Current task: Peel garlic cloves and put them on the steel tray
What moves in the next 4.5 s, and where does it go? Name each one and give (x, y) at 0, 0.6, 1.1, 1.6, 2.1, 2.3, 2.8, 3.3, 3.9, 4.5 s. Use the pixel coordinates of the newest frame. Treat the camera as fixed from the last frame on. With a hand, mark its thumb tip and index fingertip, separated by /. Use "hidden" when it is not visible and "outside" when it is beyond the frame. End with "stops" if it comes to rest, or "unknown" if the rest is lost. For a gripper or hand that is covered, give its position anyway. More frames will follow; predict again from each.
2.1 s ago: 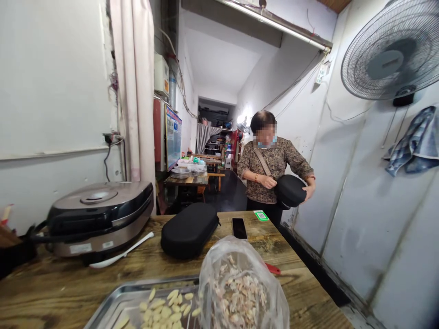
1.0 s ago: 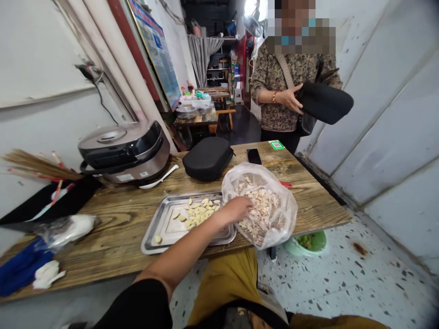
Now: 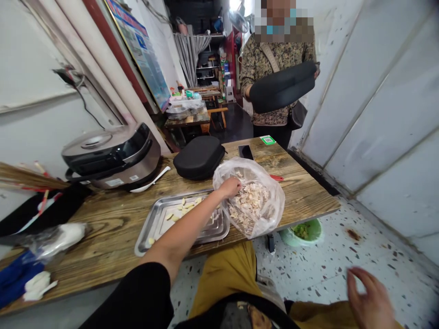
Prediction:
garlic clove: hidden hidden (252, 190) (252, 189) (254, 191) (254, 194) (255, 199) (258, 201) (274, 203) (299, 226)
left hand: (240, 188)/(240, 192) (240, 188)/(244, 187) (253, 193)/(255, 192) (251, 193)/(255, 191) (253, 193)/(255, 187) (254, 194)/(256, 190) (254, 200)/(258, 201) (255, 202)/(257, 204) (270, 205)/(270, 203) (295, 228)/(302, 228)
right hand: (335, 262)/(333, 258) (250, 196)/(249, 196) (253, 195)/(249, 187) (254, 192)/(253, 188) (256, 194)/(253, 187) (257, 196)/(253, 190) (259, 202)/(253, 197) (260, 203)/(258, 197) (274, 206)/(273, 200) (304, 234)/(297, 221)

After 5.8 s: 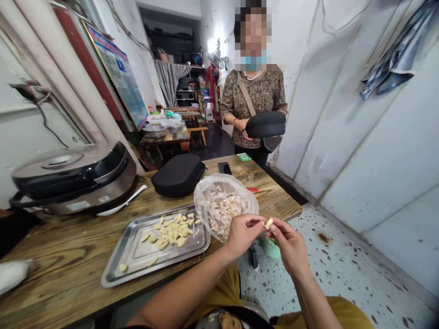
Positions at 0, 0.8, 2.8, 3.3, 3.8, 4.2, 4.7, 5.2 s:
garlic clove: (269, 223) (271, 228) (283, 254) (283, 261) (283, 264) (293, 260) (297, 262) (294, 266)
left hand: (266, 223)/(267, 221) (268, 228)/(270, 229) (283, 248)/(281, 254) (278, 253)/(276, 260) (285, 250)/(277, 262) (292, 261)/(288, 263) (290, 260)/(291, 259) (292, 264)/(296, 267)
right hand: (272, 227)/(269, 220) (273, 230)/(269, 224) (285, 256)/(283, 262) (288, 254)/(282, 264) (285, 271)/(280, 261) (291, 266)/(290, 248) (294, 268)/(291, 258) (296, 272)/(288, 257)

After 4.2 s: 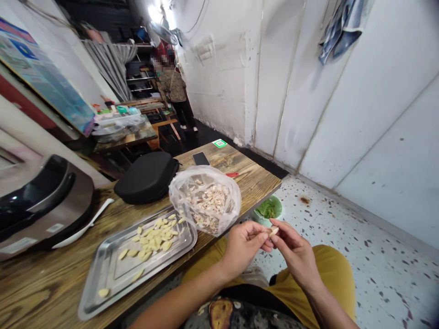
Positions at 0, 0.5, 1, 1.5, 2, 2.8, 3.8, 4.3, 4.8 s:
garlic clove: (274, 231) (278, 232) (276, 236) (272, 237) (274, 236) (272, 235) (283, 226) (298, 223) (300, 229)
left hand: (272, 233)/(270, 235) (271, 232)/(272, 231) (273, 235)/(277, 237) (270, 237)/(275, 240) (268, 234)/(269, 236) (274, 234)/(274, 236) (268, 233)/(270, 228) (278, 219)/(280, 224) (279, 235)/(279, 228)
right hand: (273, 237)/(271, 221) (276, 238)/(273, 229) (278, 241)/(270, 230) (276, 242)/(269, 229) (280, 236)/(274, 222) (277, 240)/(270, 227) (287, 228)/(280, 218) (302, 223)/(296, 216) (304, 229)/(302, 228)

